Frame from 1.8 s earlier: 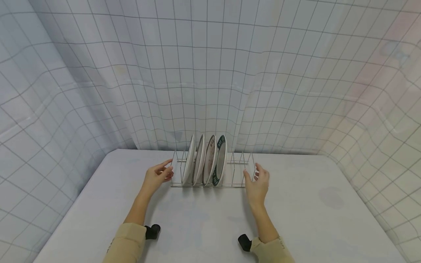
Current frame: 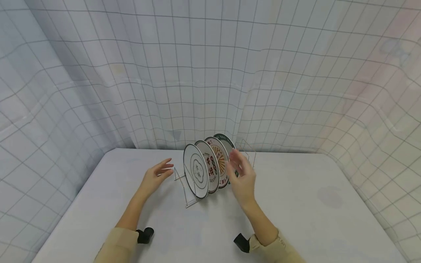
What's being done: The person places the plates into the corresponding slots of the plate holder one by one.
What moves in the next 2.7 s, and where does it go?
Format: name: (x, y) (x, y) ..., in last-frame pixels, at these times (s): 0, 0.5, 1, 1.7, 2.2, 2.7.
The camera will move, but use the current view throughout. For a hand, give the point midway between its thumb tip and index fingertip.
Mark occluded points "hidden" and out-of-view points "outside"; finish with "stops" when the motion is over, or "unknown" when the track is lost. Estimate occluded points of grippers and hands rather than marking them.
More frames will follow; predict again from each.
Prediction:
left hand: (166, 164) (170, 166) (173, 167) (175, 179) (186, 187) unknown
right hand: (223, 157) (186, 179) (183, 186) (191, 194) (208, 195) unknown

